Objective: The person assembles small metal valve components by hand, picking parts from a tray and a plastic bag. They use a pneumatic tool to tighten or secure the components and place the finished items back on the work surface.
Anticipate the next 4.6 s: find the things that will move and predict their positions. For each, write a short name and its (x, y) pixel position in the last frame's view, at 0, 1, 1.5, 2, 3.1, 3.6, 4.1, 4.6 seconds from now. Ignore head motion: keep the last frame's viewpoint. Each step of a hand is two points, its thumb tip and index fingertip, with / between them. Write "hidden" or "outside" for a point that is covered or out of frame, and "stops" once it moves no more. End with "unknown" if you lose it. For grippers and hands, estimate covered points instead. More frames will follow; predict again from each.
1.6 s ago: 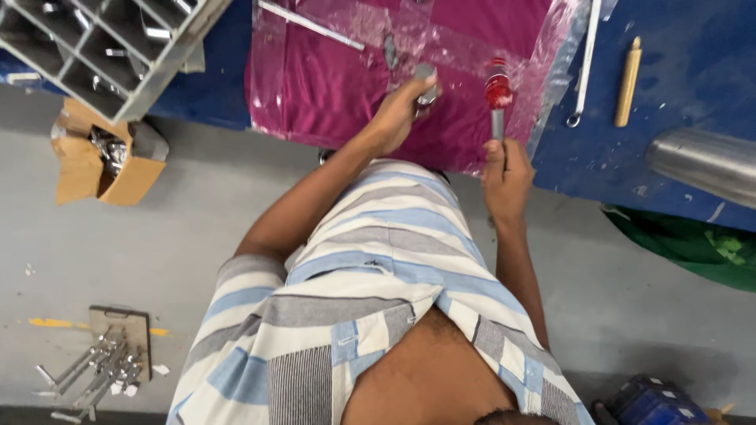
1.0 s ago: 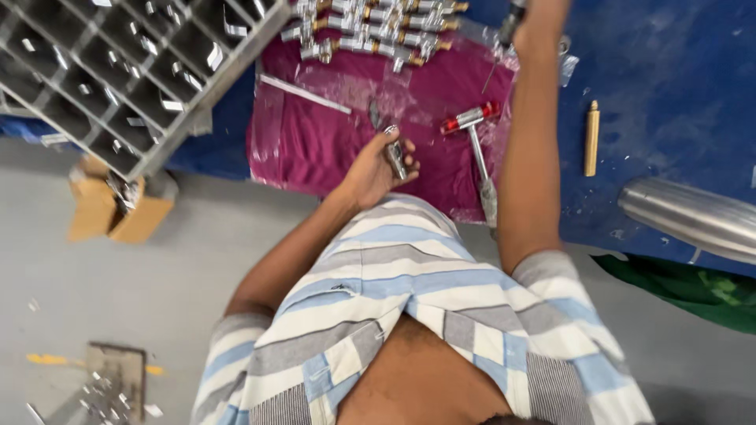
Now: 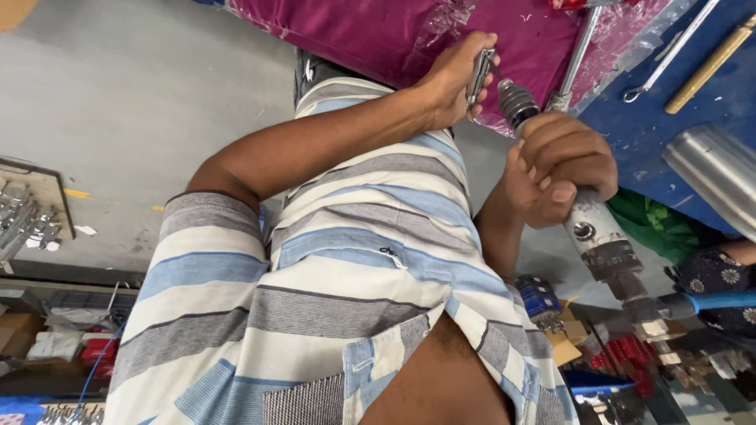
pneumatic drill: (587, 213) (567, 190) (630, 63) outside outside outside outside hidden
chrome valve with lever handle: (480, 77) (483, 85) (410, 30) (418, 21) hidden hidden hidden hidden
chrome valve body with brass stem: hidden hidden hidden hidden hidden hidden (354, 13) (430, 68)
left hand: (494, 36)/(495, 63) (495, 46)/(497, 71) (412, 23)/(427, 33) (408, 30)/(419, 10) outside outside (366, 40)/outside (417, 65)/(431, 60)
right hand: (562, 182)/(555, 174) (547, 146)/(540, 148) (606, 9)/(607, 4) (430, 33)/(442, 1) outside unknown

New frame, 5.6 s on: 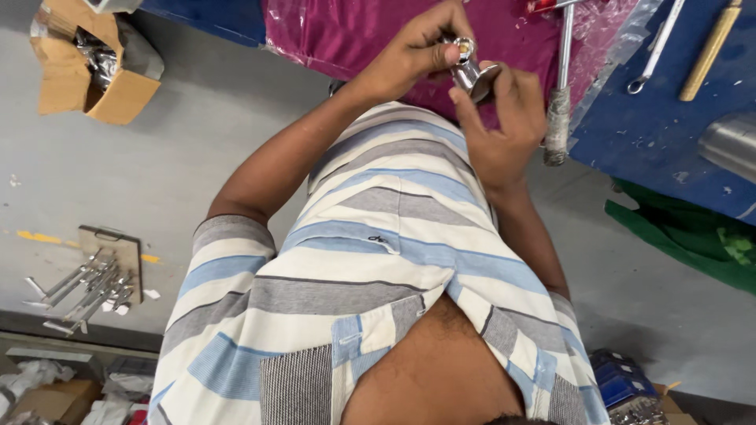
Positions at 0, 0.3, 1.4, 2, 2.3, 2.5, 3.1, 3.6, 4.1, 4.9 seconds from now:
red-headed mallet: (565, 59) (565, 59) (583, 116) (670, 117) (582, 77) (608, 29) (559, 50) stops
pneumatic drill: hidden hidden hidden hidden hidden hidden outside (672, 215) (606, 197) (615, 182)
chrome valve body with brass stem: (462, 51) (473, 34) (508, 29) (526, 19) (527, 16) (506, 13) (424, 54) (482, 94) (493, 100) (498, 104)
chrome lever handle: (476, 79) (471, 66) (510, 49) (521, 51) (523, 48) (510, 55) (430, 78) (480, 104) (492, 111) (498, 113)
left hand: (463, 51)/(462, 49) (464, 57)/(488, 16) (514, 59)/(516, 18) (519, 54)/outside (515, 58)/outside (506, 66)/(524, 12) (420, 29)/(456, 48) (490, 63)/(498, 88) (499, 71)/(506, 96) (502, 77)/(509, 100)
right hand: (455, 90)/(486, 63) (451, 78)/(486, 40) (552, 134)/(536, 147) (570, 116)/(558, 121) (550, 97)/(543, 116) (601, 46)/(621, 40) outside (649, 184)/(623, 174) (569, 149)/(565, 153) (574, 119)/(565, 124)

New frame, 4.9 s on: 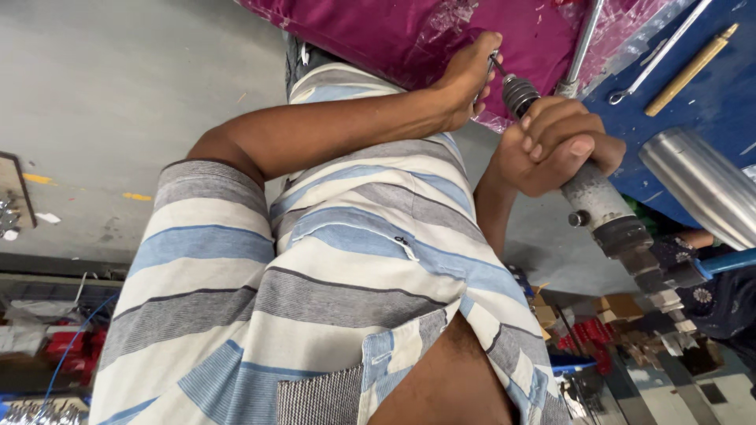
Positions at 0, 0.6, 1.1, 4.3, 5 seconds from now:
pneumatic drill: (593, 195) (602, 215) outside hidden hidden
chrome valve body with brass stem: (488, 68) (475, 39) (401, 14) hidden hidden
chrome lever handle: (486, 78) (471, 50) (428, 23) hidden hidden
chrome valve body with brass stem: hidden hidden hidden (325, 24) (492, 82)
left hand: (498, 39)/(498, 65) outside/(496, 31) (415, 37)/outside (339, 44)/(332, 12) (475, 81)/(502, 74)
right hand: (584, 145)/(571, 142) (563, 162)/(582, 167) outside unknown

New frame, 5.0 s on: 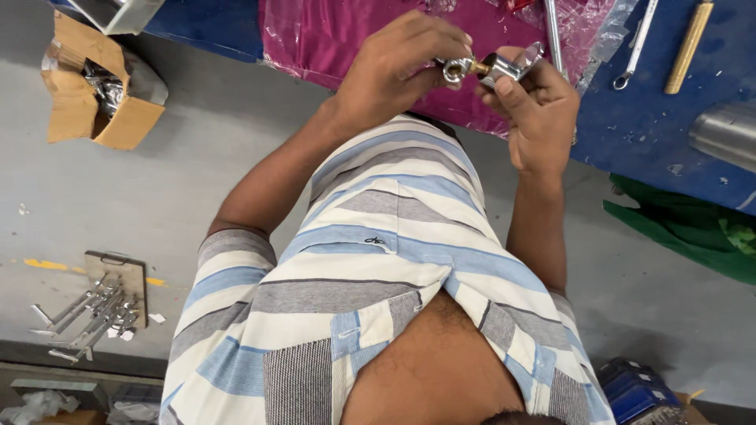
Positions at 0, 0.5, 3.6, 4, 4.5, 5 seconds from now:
pneumatic drill: hidden hidden hidden (643, 65) (594, 135) (575, 207)
chrome valve body with brass stem: (457, 70) (470, 78) outside (394, 50) (412, 65) (469, 92)
chrome lever handle: (510, 67) (501, 71) (447, 7) (394, 63) (412, 80) (465, 103)
left hand: (446, 77)/(460, 56) (458, 75)/(472, 62) outside (393, 27)/(412, 45) (426, 40)/(432, 67) (475, 65)/(478, 89)

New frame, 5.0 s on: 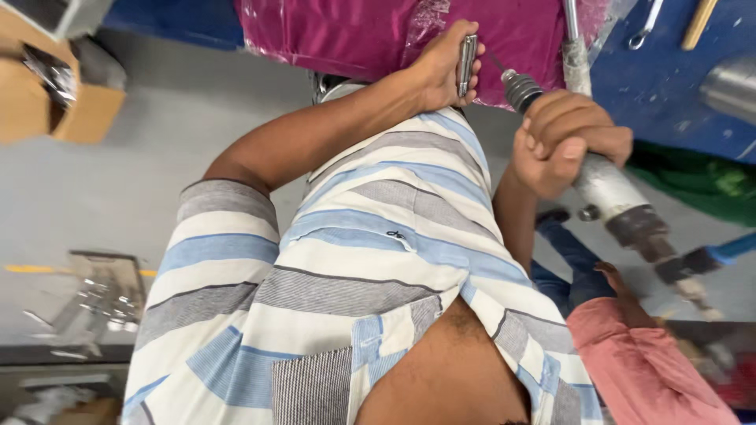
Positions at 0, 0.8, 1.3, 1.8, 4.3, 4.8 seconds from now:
pneumatic drill: (605, 189) (610, 168) (590, 177) (544, 157) outside outside
chrome valve body with brass stem: (469, 57) (485, 76) (484, 93) (467, 89) hidden hidden
chrome lever handle: (465, 68) (482, 87) (481, 104) (464, 100) hidden hidden
left hand: (475, 26)/(479, 52) (488, 48)/(493, 71) (487, 65)/(491, 88) (471, 58)/(477, 78) (446, 60)/(444, 42) (414, 115)/(417, 93)
right hand: (570, 137)/(575, 137) (565, 112)/(566, 116) (543, 114)/(546, 119) (510, 108)/(524, 111) outside unknown

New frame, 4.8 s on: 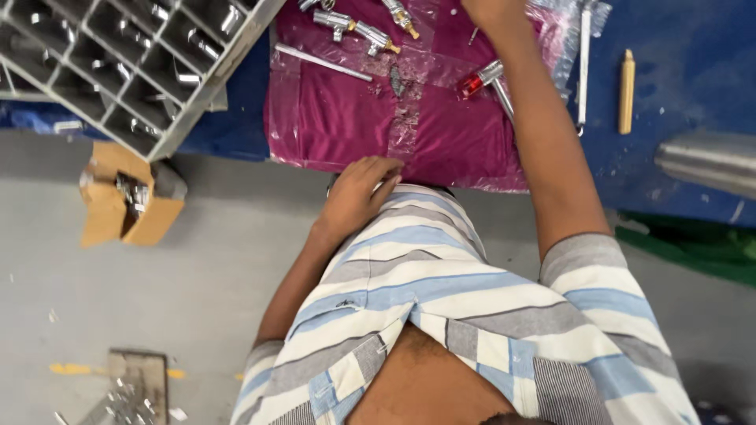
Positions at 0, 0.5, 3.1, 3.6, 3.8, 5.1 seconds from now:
chrome valve body with brass stem: hidden hidden (309, 172) (436, 141) (456, 136) (439, 170)
chrome lever handle: hidden hidden hidden (475, 157) (494, 151) (460, 165)
left hand: (397, 180)/(398, 164) (379, 133)/(371, 95) (326, 179)/(324, 164) (438, 151)/(443, 130) (449, 145)/(460, 128) (433, 175)/(437, 157)

